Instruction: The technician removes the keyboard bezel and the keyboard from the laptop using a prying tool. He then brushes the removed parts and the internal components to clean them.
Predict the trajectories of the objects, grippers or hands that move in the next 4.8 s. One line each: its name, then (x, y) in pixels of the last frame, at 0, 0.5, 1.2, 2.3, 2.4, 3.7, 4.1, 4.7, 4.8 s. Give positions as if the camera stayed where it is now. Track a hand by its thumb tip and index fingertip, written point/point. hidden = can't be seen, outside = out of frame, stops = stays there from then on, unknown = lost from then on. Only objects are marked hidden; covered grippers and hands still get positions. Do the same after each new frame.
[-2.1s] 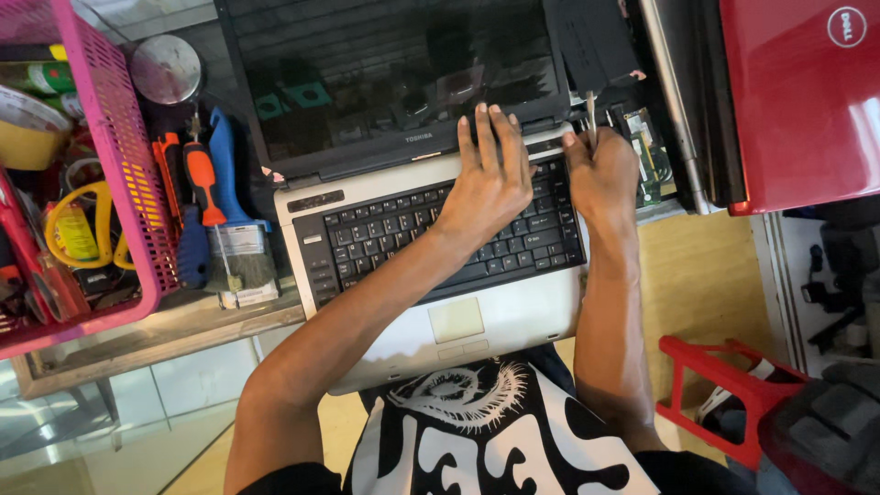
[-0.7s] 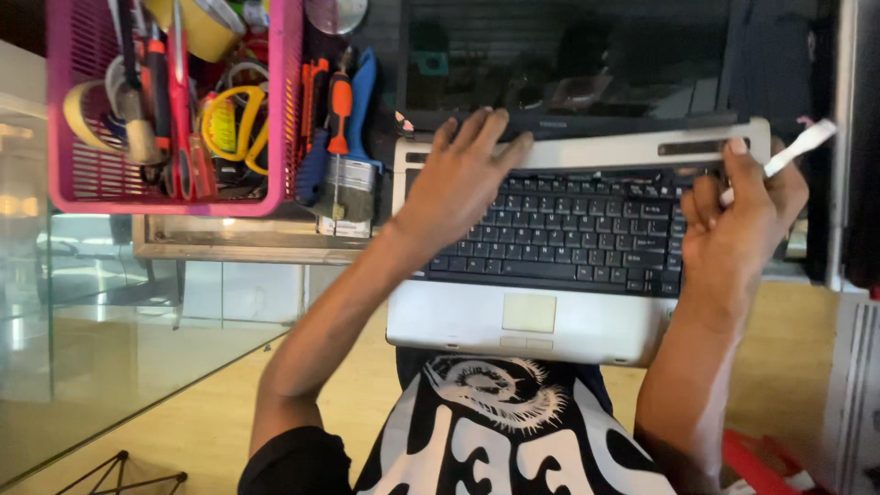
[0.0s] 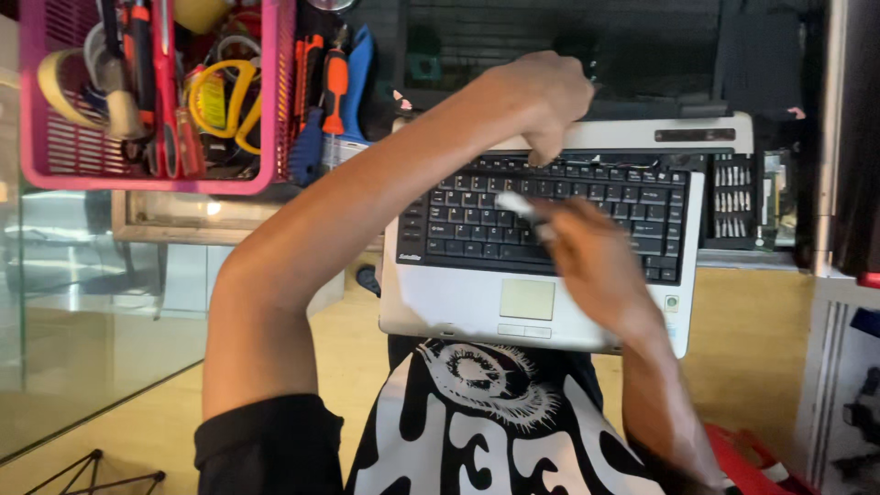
silver keyboard bezel strip: (577, 135) (597, 133) (585, 140) (577, 140) (574, 145) (547, 149) (526, 147) (602, 160) (605, 117)
flat metal prying tool: (528, 214) hidden hidden (467, 173) (452, 191) (460, 143) (448, 138) (467, 159) (470, 162)
left hand: (537, 177)/(549, 134) (532, 169)/(554, 132) (531, 175)/(550, 133) (536, 178)/(553, 118) (541, 178)/(558, 113) (585, 148)/(549, 138) (583, 140)/(580, 135) (612, 185)/(589, 186) (587, 149)/(578, 145)
right hand: (552, 245)/(531, 227) (497, 207)/(476, 200) (492, 204)/(469, 174) (481, 189)/(479, 197) (481, 201)/(460, 193) (481, 150)/(466, 147) (471, 152)/(474, 150) (465, 212)/(465, 226) (460, 209)/(451, 205)

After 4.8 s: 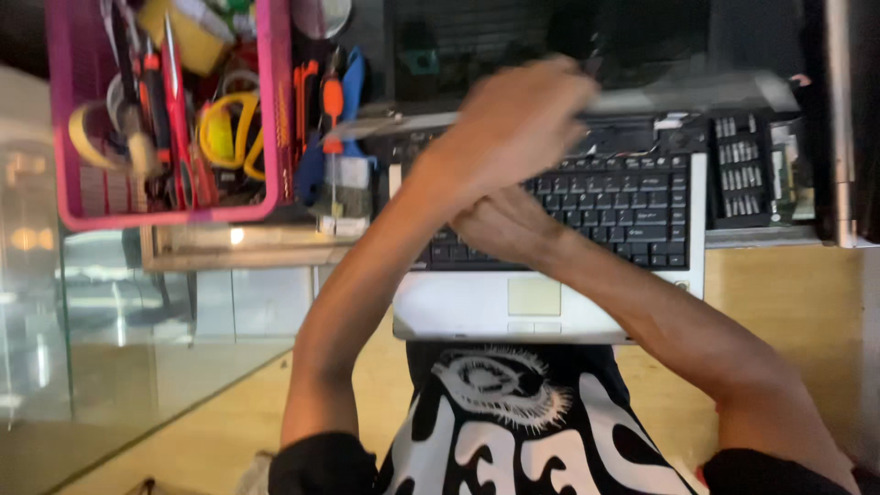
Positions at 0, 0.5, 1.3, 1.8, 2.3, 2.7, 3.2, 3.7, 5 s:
silver keyboard bezel strip: (594, 104) (350, 126) (291, 247) (317, 251) (333, 225) (335, 209) (364, 204) (316, 36) (301, 18)
flat metal prying tool: (465, 163) (483, 178) (493, 153) (510, 159) stops
blue-handled paintbrush: (351, 148) (351, 148) (351, 148) (348, 139) (360, 136) (527, 70) (455, 210) (494, 229) (501, 245)
left hand: (580, 138)/(570, 135) (312, 51)/(384, 58) (262, 218)/(298, 219) (297, 220)/(326, 216) (310, 193)/(341, 209) (308, 180)/(353, 189) (350, 174)/(379, 178) outside outside
right hand: (464, 211)/(455, 208) (493, 201)/(496, 181) (519, 159)/(510, 155) (353, 184)/(356, 142) (356, 164)/(368, 133) (499, 132)/(499, 77) (420, 269)/(396, 228) (432, 240)/(412, 234) (430, 257)/(425, 244)

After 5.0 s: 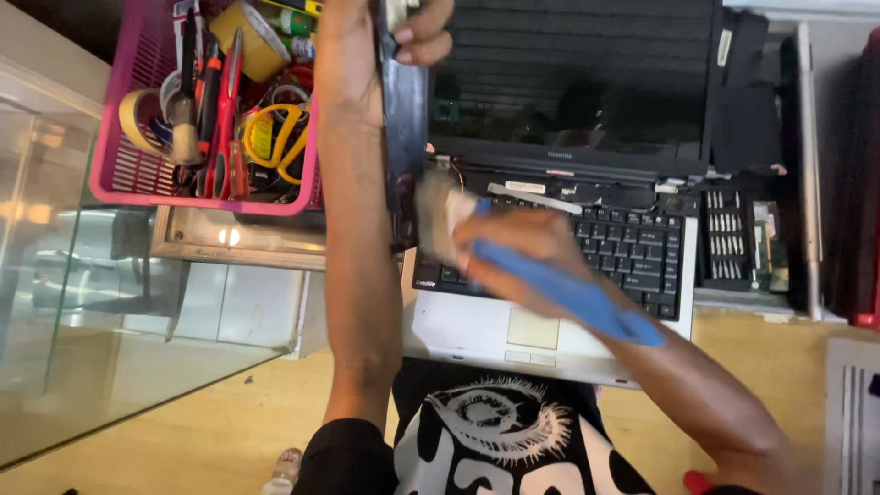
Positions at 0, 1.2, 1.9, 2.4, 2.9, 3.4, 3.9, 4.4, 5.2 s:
silver keyboard bezel strip: (400, 48) (456, 171) (428, 175) (437, 145) (452, 183) (448, 127) (450, 85) (450, 62) (480, 76)
blue-handled paintbrush: (523, 268) (621, 61) (569, 167) (632, 133) (669, 102) (550, 215) (531, 205) (521, 254) (587, 202)
left hand: outside (450, 121)/(476, 164) (445, 171)/(461, 157) (440, 159)/(445, 105) (461, 133)/(488, 89) (454, 85)/(490, 42) (455, 16)/(492, 5) outside (496, 121)/(502, 81)
right hand: (459, 267)/(458, 254) (537, 66)/outside (503, 174)/(496, 145) (542, 130)/(549, 77) (558, 125)/(551, 130) (480, 219)/(446, 178) (474, 215)/(465, 163) (482, 285)/(455, 244) (517, 237)/(506, 239)

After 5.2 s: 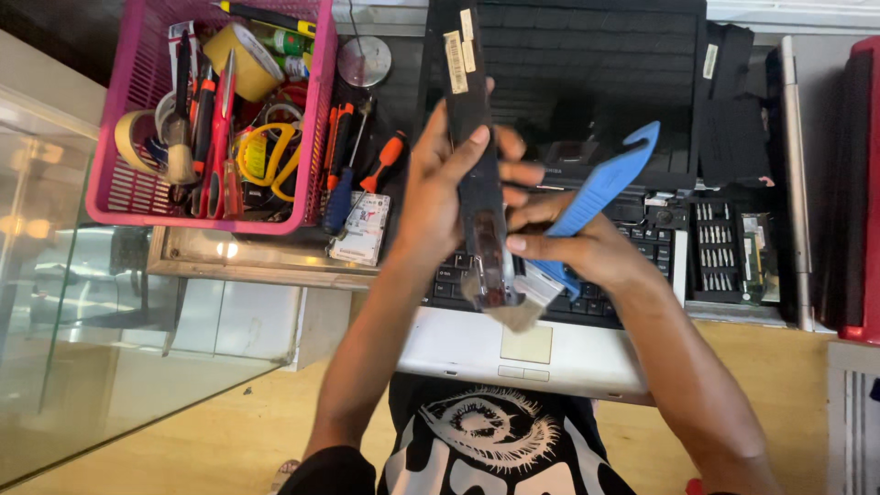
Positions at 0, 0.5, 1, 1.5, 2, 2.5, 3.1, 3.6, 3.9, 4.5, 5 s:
silver keyboard bezel strip: (467, 96) (410, 98) (446, 195) (433, 198) (458, 212) (453, 228) (439, 276) (452, 271) (445, 267) (451, 261) (415, 242)
blue-handled paintbrush: (575, 223) (606, 271) (569, 160) (690, 184) (715, 472) (628, 221) (549, 148) (562, 145) (606, 156) (549, 192) (563, 171)
left hand: (485, 141)/(491, 100) (396, 118)/(436, 83) (422, 214)/(477, 190) (415, 232)/(465, 212) (429, 243)/(487, 250) (455, 266)/(483, 271) (433, 322)/(447, 270) (429, 279)/(461, 250) (429, 273)/(464, 247) (438, 265)/(467, 228) (397, 251)/(421, 204)
right hand: (509, 253)/(499, 254) (510, 270)/(514, 245) (518, 162)/(529, 109) (655, 160)/(624, 173) (693, 448)/(654, 492) (575, 208)/(561, 228) (476, 167)/(487, 164) (506, 163)/(508, 174) (583, 131)/(555, 150) (485, 174)/(504, 132) (509, 158)/(532, 108)

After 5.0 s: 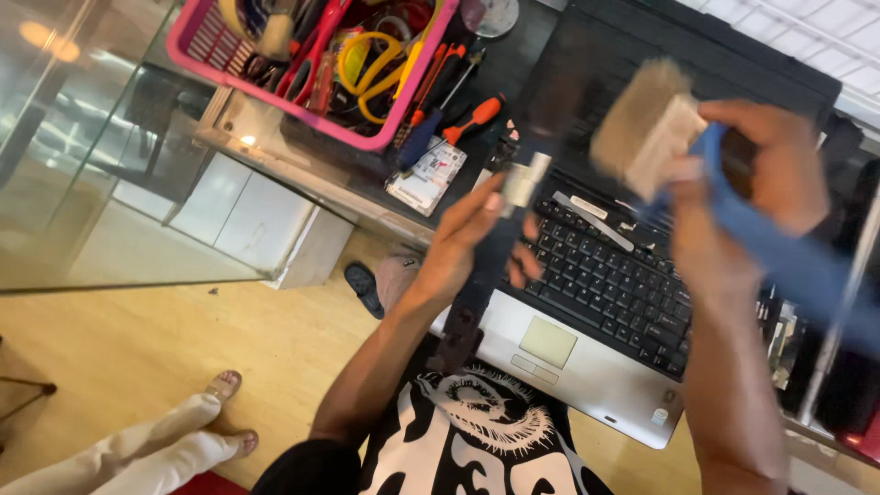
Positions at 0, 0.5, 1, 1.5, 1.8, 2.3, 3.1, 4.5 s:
silver keyboard bezel strip: (512, 209) (489, 201) (595, 174) (651, 185) (666, 203) (684, 200) (879, 266) (494, 110)
blue-handled paintbrush: (722, 193) (596, 240) (666, 229) (711, 249) (748, 255) (762, 261) outside (780, 252)
left hand: (498, 211)/(527, 175) (478, 248)/(496, 192) (306, 270)/(310, 266) (229, 337)/(187, 338) (106, 348)/(47, 390) (166, 313)/(133, 322) (305, 234)/(288, 234) (487, 129)/(469, 90)
right hand: (679, 160)/(710, 120) (529, 268)/(506, 245) (586, 252)/(576, 240) (629, 257)/(625, 264) (668, 265)/(652, 258) (682, 260)/(669, 256) (867, 294)/outside (720, 231)/(733, 206)

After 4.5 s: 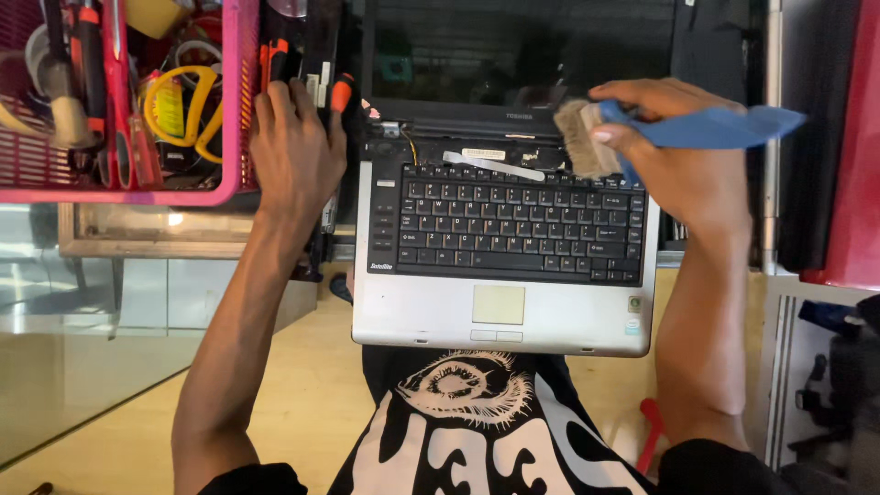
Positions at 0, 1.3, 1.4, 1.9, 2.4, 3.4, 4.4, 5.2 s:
blue-handled paintbrush: (660, 133) (435, 100) (397, 130) (391, 91) (401, 79) (425, 146) (449, 112) (554, 106)
left hand: (337, 119)/(293, 88) (515, 326)/(548, 311) (512, 321)/(550, 306) (510, 321)/(549, 303) (518, 322)/(550, 304) (519, 324)/(552, 304) (529, 347)/(555, 304) (557, 365)/(555, 304)
right hand: (596, 135)/(598, 102) (399, 124)/(384, 104) (375, 161)/(357, 146) (380, 114)/(382, 128) (381, 103)/(377, 111) (407, 196)/(405, 195) (413, 149)/(402, 110) (510, 145)/(500, 125)

